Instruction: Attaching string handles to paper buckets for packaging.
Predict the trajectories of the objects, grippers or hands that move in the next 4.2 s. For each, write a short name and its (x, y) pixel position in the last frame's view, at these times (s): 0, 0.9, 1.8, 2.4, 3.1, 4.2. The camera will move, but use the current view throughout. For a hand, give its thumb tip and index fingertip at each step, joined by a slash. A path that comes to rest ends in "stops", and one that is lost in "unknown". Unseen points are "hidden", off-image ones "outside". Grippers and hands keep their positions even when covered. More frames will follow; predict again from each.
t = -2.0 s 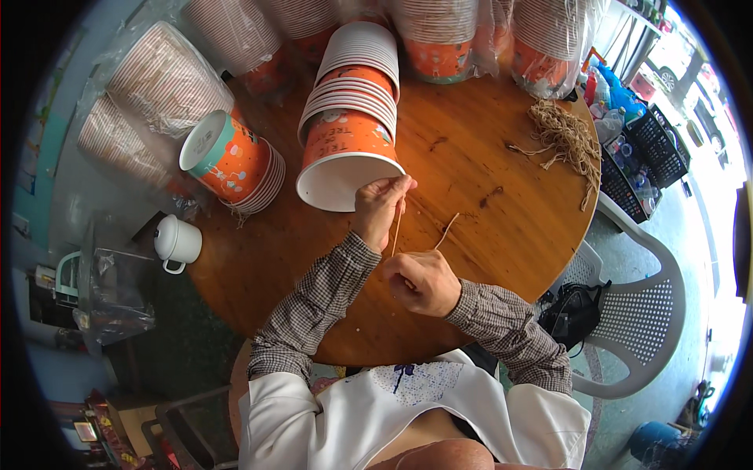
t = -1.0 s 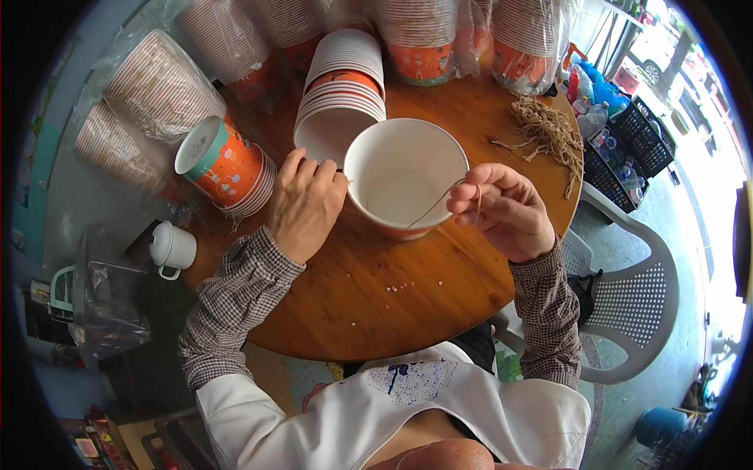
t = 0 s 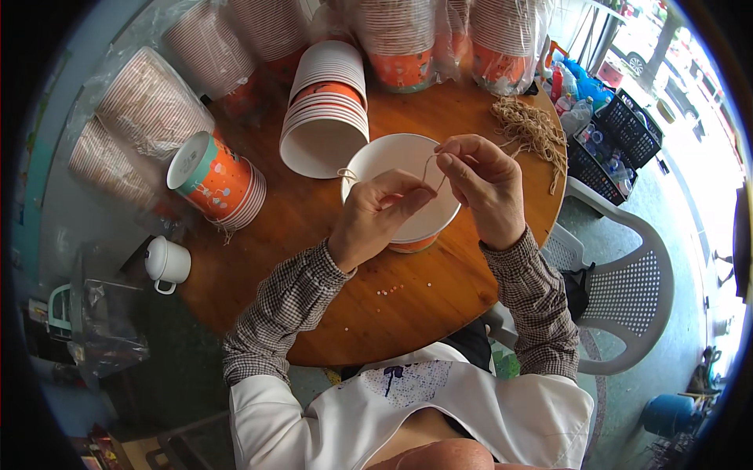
orange paper bucket: (400, 190) (400, 190) (410, 187) (395, 212) (387, 206) (368, 196)
tan twine string: (431, 164) (409, 184) (486, 139) (412, 207) (406, 197) (389, 169)
left hand: (426, 193)/(429, 188) (390, 170)/(392, 191) (453, 234)/(439, 197) (366, 226)/(372, 201) (364, 237)/(374, 214) (394, 235)/(398, 233)
right hand: (448, 157)/(445, 152) (430, 187)/(430, 186) (525, 119)/(520, 114) (429, 216)/(436, 210) (427, 216)/(434, 208) (408, 242)/(405, 227)

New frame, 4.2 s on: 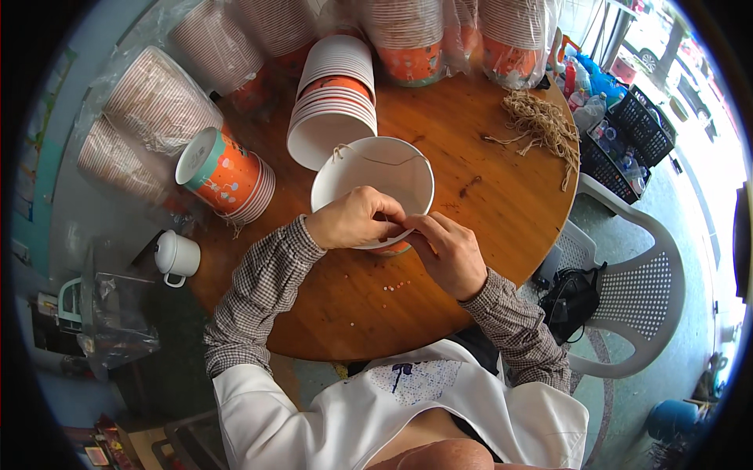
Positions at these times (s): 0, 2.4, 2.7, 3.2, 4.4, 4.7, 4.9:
orange paper bucket: (373, 190) (385, 182) (381, 178) (390, 181) stops
tan twine string: (394, 163) (398, 165) (389, 177) (403, 186) (400, 170) (403, 165) (405, 164)
left hand: (399, 230)/(404, 228) (380, 214)/(384, 214) (381, 207)/(384, 208) (383, 207)/(383, 201) (379, 199)/(386, 195) (372, 202)/(375, 196) (372, 202)/(376, 196)
right hand: (413, 238)/(410, 223) (396, 195)/(386, 184) (415, 210)/(414, 190) (421, 191)/(426, 182) (393, 191)/(390, 187) (391, 204)/(391, 199) (392, 204)/(393, 198)

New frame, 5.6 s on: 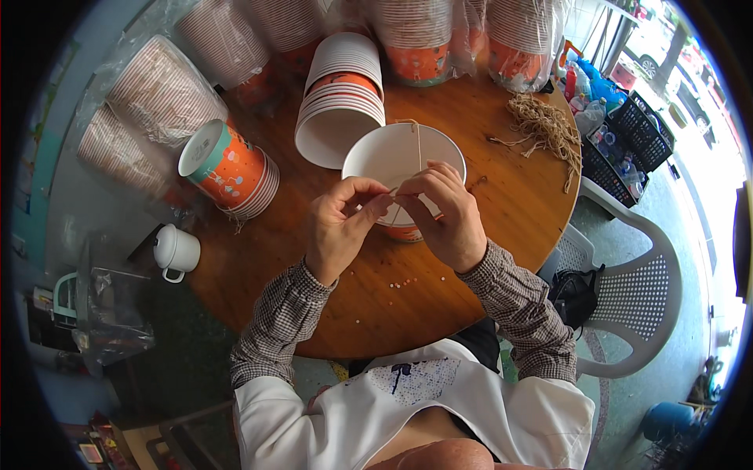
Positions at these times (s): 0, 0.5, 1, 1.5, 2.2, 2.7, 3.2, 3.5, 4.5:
orange paper bucket: (404, 177) (405, 178) (408, 179) (409, 179) (408, 179) (409, 180) (414, 183) (412, 186) (377, 180)
tan twine string: (418, 167) (416, 166) (408, 169) (413, 167) (408, 172) (404, 180) (407, 180) (417, 186) (335, 202)
left hand: (388, 195)/(386, 187) (388, 199)/(390, 192) (379, 194)/(391, 190) (391, 210)/(392, 202) (393, 215)/(392, 205) (392, 228)/(388, 223) (406, 201)/(400, 192) (403, 210)/(396, 206) (321, 196)/(314, 190)
right hand: (406, 199)/(407, 192) (408, 200)/(406, 190) (407, 208)/(402, 194) (414, 195)/(412, 185) (418, 185)/(418, 173) (412, 177)/(412, 168) (419, 188)/(417, 178) (443, 172)/(438, 159) (466, 231)/(457, 212)

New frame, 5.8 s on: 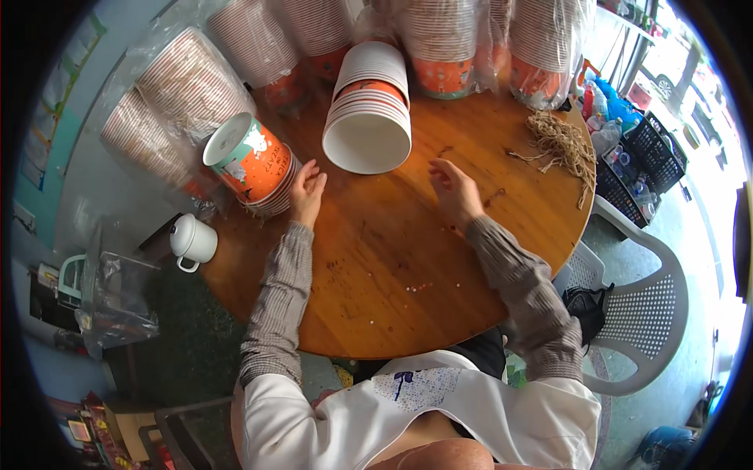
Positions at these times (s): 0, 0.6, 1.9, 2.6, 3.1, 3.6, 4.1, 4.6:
orange paper bucket: (366, 141) (373, 133) (395, 141) (397, 141) (397, 141) (397, 141) (398, 140) (371, 143)
tan twine string: hidden hidden (520, 159) (504, 173) (494, 172) (491, 172) (489, 163) (489, 143)
left hand: (323, 174)/(317, 163) (343, 160)/(338, 158) (352, 164)/(335, 148) (432, 189)/(431, 182) (433, 171)/(429, 181) (444, 171)/(439, 177) (445, 160)/(430, 146) (421, 171)/(414, 163)
right hand: (434, 177)/(434, 163) (416, 144)/(420, 138) (528, 160)/(531, 159) (467, 181)/(466, 184) (450, 180)/(449, 180) (455, 181)/(455, 179) (486, 168)/(485, 165) (495, 145)/(491, 146)

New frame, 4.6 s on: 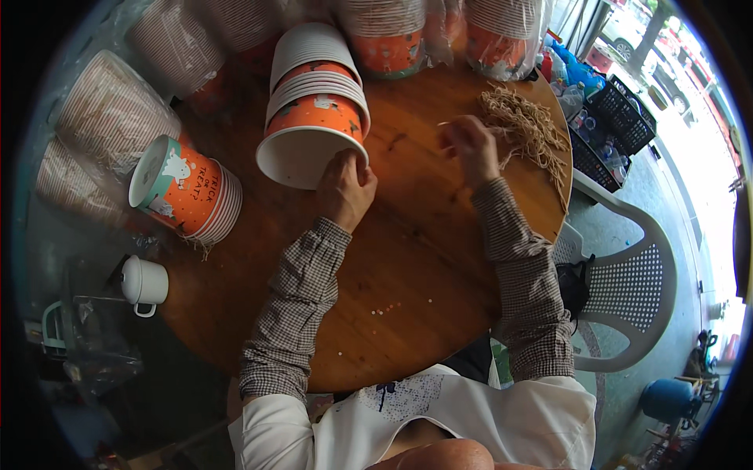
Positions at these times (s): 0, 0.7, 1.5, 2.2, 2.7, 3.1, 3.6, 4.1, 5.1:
orange paper bucket: (312, 141) (317, 154) (317, 153) (319, 153) (328, 155) (327, 156) (326, 160) (355, 185) (328, 200)
tan twine string: (453, 125) (435, 154) (435, 168) (433, 170) (433, 168) (429, 165) (393, 171) (434, 179) (453, 176)
left hand: (375, 166)/(366, 157) (364, 200)/(361, 190) (368, 198)/(359, 195) (371, 201)/(361, 202) (377, 202)/(372, 190) (366, 189)/(363, 176) (360, 192)/(359, 189) (380, 219)/(380, 213) (387, 213)/(388, 204)
right hand: (460, 126)/(455, 127) (390, 173)/(391, 168) (381, 186)/(381, 186) (383, 188)/(384, 189) (384, 187)/(386, 182) (386, 185)/(385, 179) (412, 163)/(413, 159) (460, 146)/(458, 141) (407, 208)/(399, 195)

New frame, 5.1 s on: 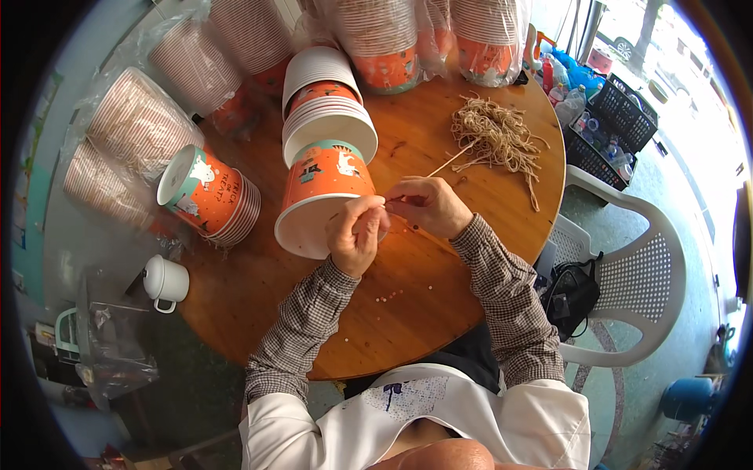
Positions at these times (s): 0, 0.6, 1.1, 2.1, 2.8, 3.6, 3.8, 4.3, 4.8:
orange paper bucket: (327, 197) (331, 195) (327, 181) (325, 178) (326, 186) (322, 183) (320, 182) stops
tan twine string: (435, 172) (447, 183) (384, 196) (364, 196) (358, 203) (367, 241) (367, 243) (361, 245) (360, 246)
left hand: (378, 207)/(378, 198) (374, 192)/(373, 187) (355, 192)/(359, 186) (343, 199)/(347, 199) (343, 212)/(342, 201) (340, 203)/(339, 203) (334, 205)/(335, 202) (326, 207)/(318, 193) (329, 211)/(315, 187)
right hand: (398, 203)/(390, 193) (405, 214)/(398, 206) (399, 236)/(391, 229) (382, 204)/(378, 191) (372, 203)/(369, 193) (368, 209)/(362, 200) (347, 214)/(346, 204) (346, 208)/(343, 198) (332, 203)/(333, 203)

